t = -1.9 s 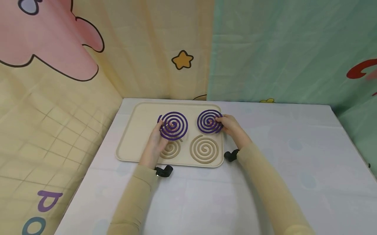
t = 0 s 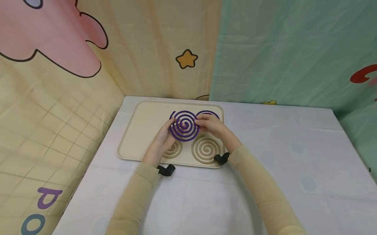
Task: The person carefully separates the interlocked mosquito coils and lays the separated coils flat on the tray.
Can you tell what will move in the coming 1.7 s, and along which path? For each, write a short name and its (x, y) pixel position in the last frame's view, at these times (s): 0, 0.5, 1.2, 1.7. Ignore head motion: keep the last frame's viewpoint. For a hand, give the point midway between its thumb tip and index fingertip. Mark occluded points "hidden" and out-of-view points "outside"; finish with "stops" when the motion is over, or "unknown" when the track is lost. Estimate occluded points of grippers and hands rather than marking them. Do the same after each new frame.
left hand: (174, 119) (169, 119) (169, 118) (173, 130)
right hand: (193, 121) (193, 119) (190, 121) (204, 122)

